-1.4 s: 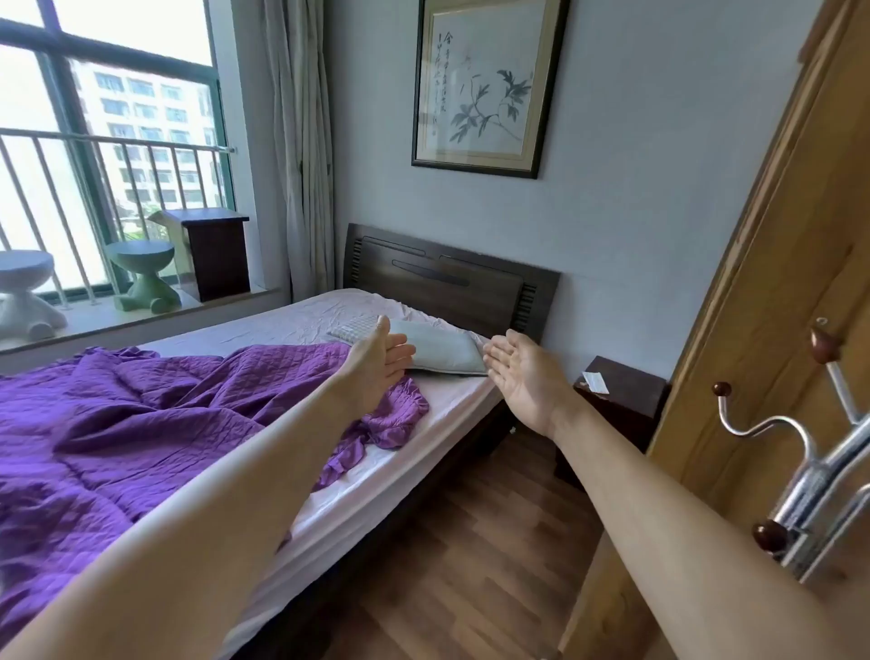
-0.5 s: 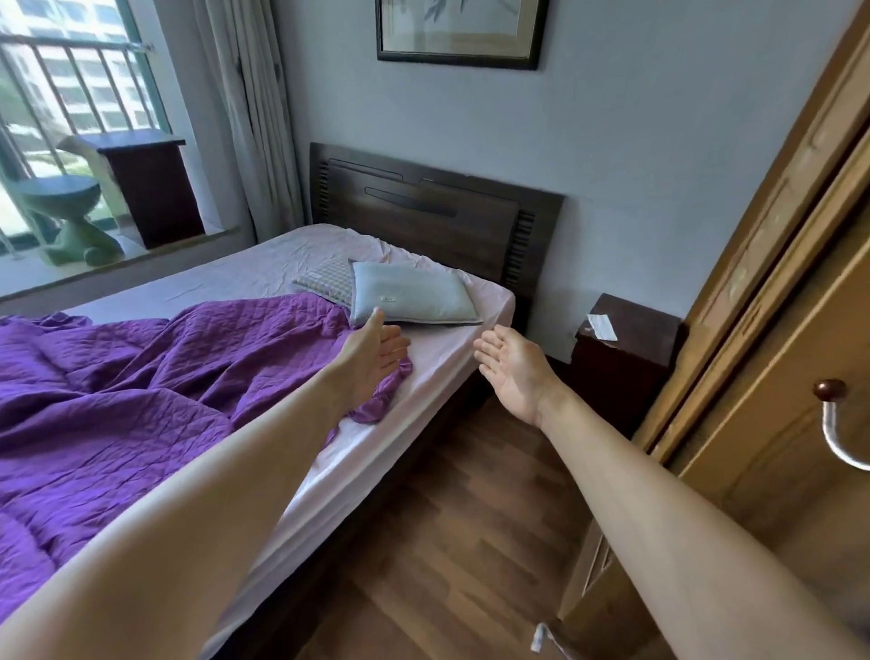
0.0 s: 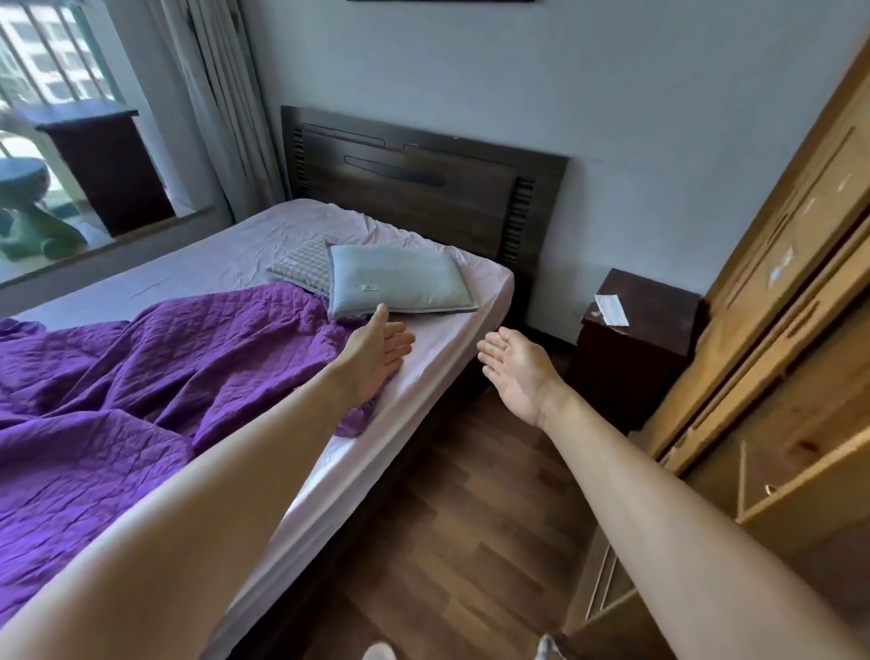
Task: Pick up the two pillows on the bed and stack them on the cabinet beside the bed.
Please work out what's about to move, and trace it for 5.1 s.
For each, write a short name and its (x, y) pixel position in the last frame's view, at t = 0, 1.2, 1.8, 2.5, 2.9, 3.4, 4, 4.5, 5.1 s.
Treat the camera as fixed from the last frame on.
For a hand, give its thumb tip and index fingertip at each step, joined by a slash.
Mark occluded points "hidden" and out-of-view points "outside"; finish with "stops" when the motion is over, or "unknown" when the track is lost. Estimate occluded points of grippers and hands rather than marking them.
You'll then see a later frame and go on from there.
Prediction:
light blue checked pillow: (397, 279) (397, 279) (397, 279) (397, 279) (399, 278) (403, 279) (431, 265) (502, 257) (612, 282)
left hand: (385, 307)/(408, 327) (434, 238)/(442, 254) (413, 233)/(417, 246) (398, 252)/(395, 254) (394, 250)/(389, 247) (390, 252)/(388, 261) (406, 236)/(405, 245) (468, 233)/(468, 245) (573, 255)/(576, 264)
right hand: (497, 328)/(486, 335) (499, 239)/(495, 251) (458, 243)/(454, 253) (422, 286)/(422, 299) (412, 290)/(415, 301) (429, 287)/(446, 292) (456, 267)/(472, 265) (531, 254)/(552, 248) (648, 277)/(670, 270)

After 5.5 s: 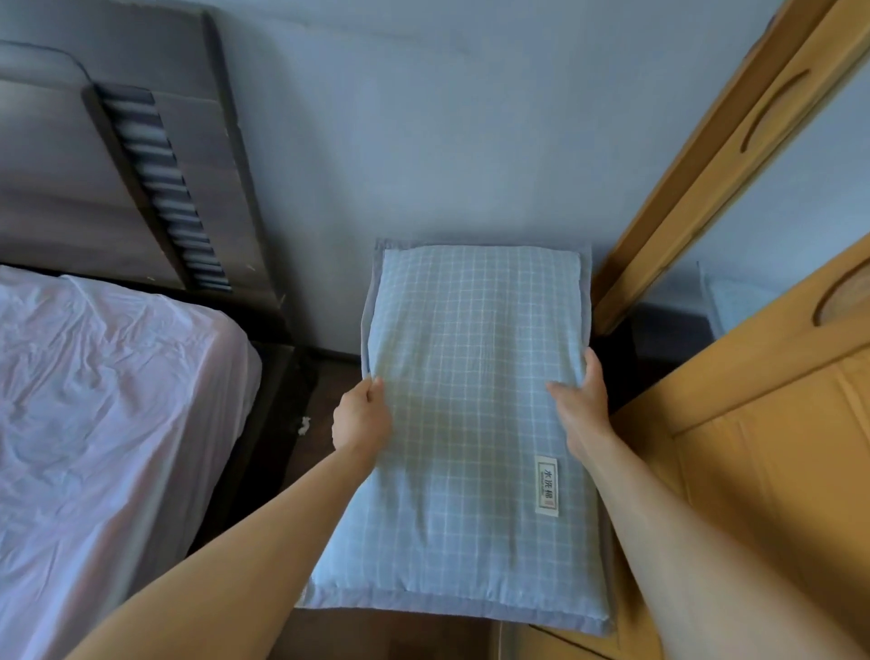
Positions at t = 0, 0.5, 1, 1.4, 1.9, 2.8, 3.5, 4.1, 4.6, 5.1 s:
light blue checked pillow: (473, 415) (469, 416) (468, 397) stops
left hand: (372, 380)/(385, 403) (405, 409)/(392, 372) (283, 376)/(274, 348) outside outside outside outside outside outside outside
right hand: (549, 381)/(575, 346) (516, 415)/(527, 380) (347, 370)/(357, 345) (85, 413)/(113, 383) outside outside outside outside outside outside

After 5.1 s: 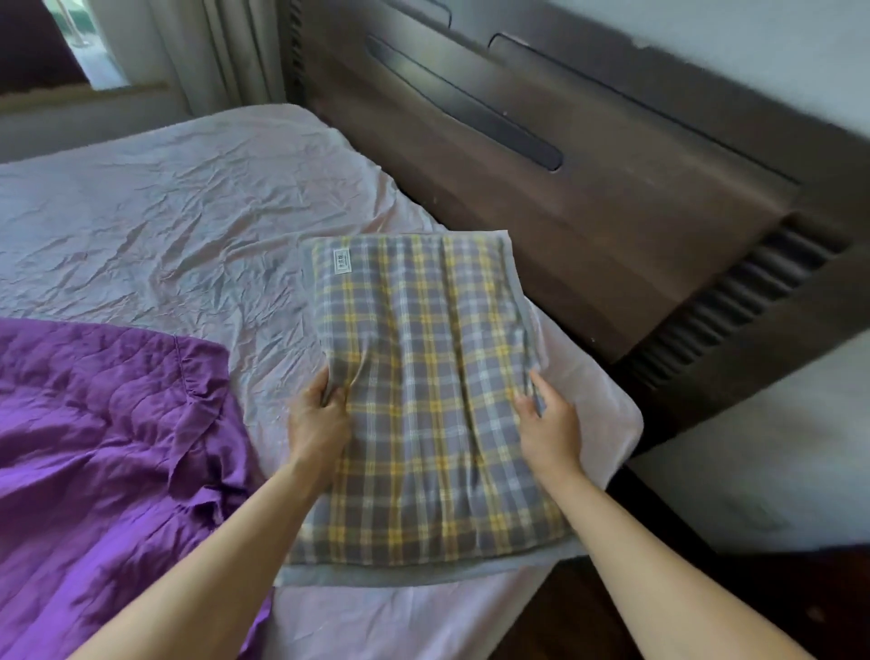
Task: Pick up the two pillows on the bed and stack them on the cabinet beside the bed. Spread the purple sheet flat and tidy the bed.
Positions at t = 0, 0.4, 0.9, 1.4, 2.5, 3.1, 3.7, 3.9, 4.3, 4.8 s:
gray and yellow plaid pillow: (424, 395) (580, 496) outside outside outside outside hidden hidden hidden hidden
purple quilted sheet: (102, 456) (102, 456) (102, 456) (102, 456) (102, 456) (102, 456) (102, 456) (102, 456) (102, 456) outside
left hand: (339, 390)/(350, 367) (472, 452)/(494, 429) (797, 637)/(845, 611) outside outside (428, 625)/(425, 555) outside/(211, 619) outside/(228, 655) outside/(215, 655) (239, 564)/(261, 521)
right hand: (517, 389)/(526, 368) (731, 546)/(746, 513) outside outside outside outside/(567, 634) outside/(319, 634) outside/(286, 647) outside/(276, 640) (223, 658)/(224, 638)

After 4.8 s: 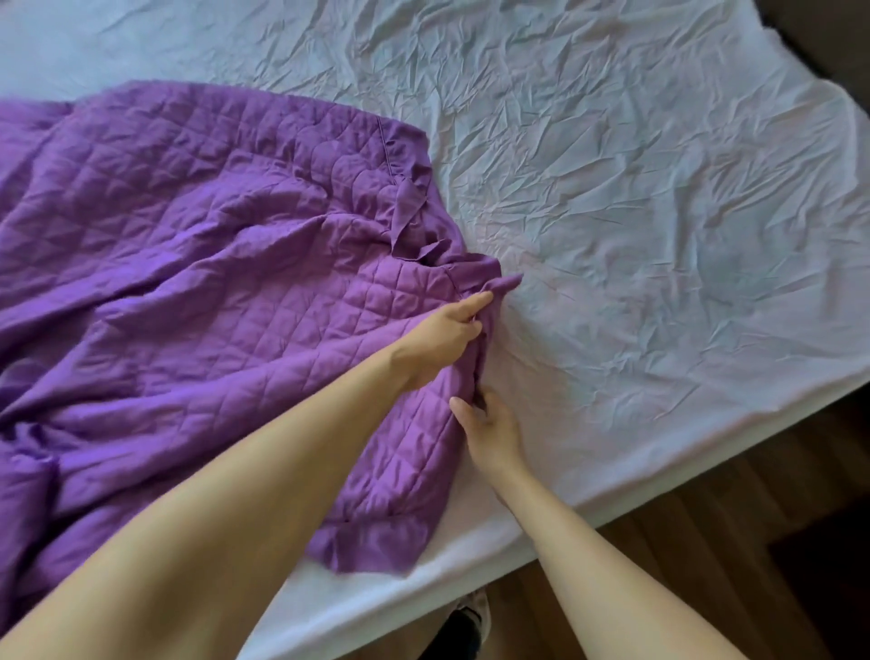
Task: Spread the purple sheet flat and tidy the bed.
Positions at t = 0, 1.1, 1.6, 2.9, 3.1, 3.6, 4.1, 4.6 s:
purple quilted sheet: (217, 313) (407, 296) (473, 264) (693, 293) (783, 272) (844, 258) (753, 264) (775, 256)
left hand: (475, 330)/(489, 299) (561, 314)/(587, 285) (609, 267)/(612, 271) (693, 221)/(723, 219) (784, 171)/(791, 177) (811, 190)/(829, 190) (725, 228)/(765, 227) (740, 207)/(756, 201)
right hand: (456, 403)/(455, 389) (610, 395)/(626, 383) (603, 383)/(599, 363) (803, 354)/(825, 328) outside outside (842, 359)/outside outside

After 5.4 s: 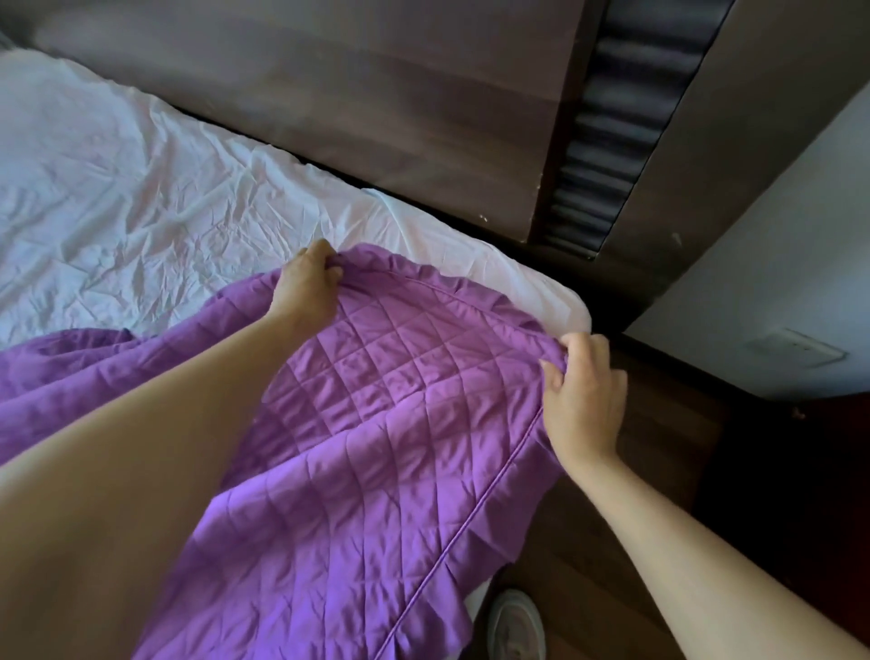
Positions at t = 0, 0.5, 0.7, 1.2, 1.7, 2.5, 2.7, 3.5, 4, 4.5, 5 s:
purple quilted sheet: (292, 463) (250, 492) (255, 497) (232, 518) (222, 515) (209, 565) (223, 536) (295, 451) (297, 467) (292, 457) (304, 456)
left hand: (328, 267)/(333, 264) (294, 298)/(307, 287) (388, 361)/(407, 354) (333, 448)/(333, 451) (367, 399)/(373, 395) (317, 427)/(321, 421) (347, 344)/(352, 345) (448, 248)/(457, 258) (421, 330)/(415, 345) (435, 267)/(441, 281) (454, 232)/(462, 243)
right hand: (545, 364)/(556, 350) (494, 464)/(488, 455) (469, 481)/(481, 482) (487, 458)/(480, 462) (431, 479)/(446, 496) (430, 485)/(433, 484) (447, 416)/(449, 432) (521, 325)/(501, 327) (538, 331)/(525, 335) (483, 354)/(467, 351) (465, 364)/(468, 348)

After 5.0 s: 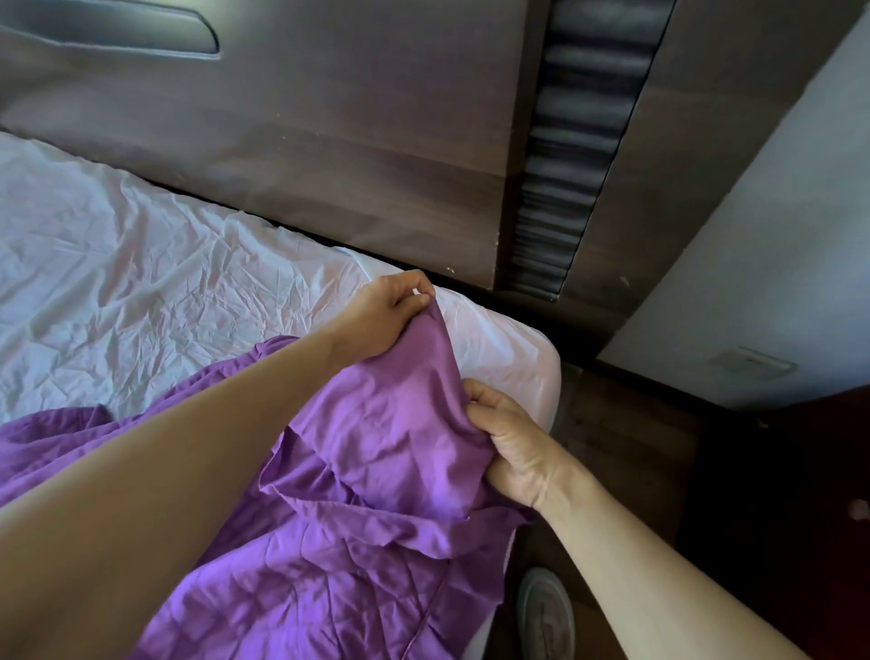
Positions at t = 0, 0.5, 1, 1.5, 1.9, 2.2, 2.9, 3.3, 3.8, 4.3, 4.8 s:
purple quilted sheet: (292, 531) (317, 524) (380, 480) (388, 438) (406, 437) (406, 432) (403, 439) (374, 449) (379, 442) (382, 410) (389, 411)
left hand: (422, 293)/(430, 303) (394, 352)/(400, 357) (426, 309)/(463, 296) (439, 299)/(476, 285) (433, 303)/(476, 284) (435, 300)/(479, 288) (424, 301)/(450, 282) (387, 314)/(405, 309) (351, 314)/(358, 308) (375, 274)/(373, 266) (445, 314)/(444, 296)
right hand: (442, 420)/(443, 405) (567, 402)/(578, 389) (595, 381)/(579, 367) (574, 392)/(561, 364) (567, 402)/(552, 369) (546, 392)/(538, 376) (565, 407)/(548, 386) (550, 357)/(543, 357) (539, 364)/(548, 366) (533, 327)/(543, 322) (554, 341)/(563, 323)

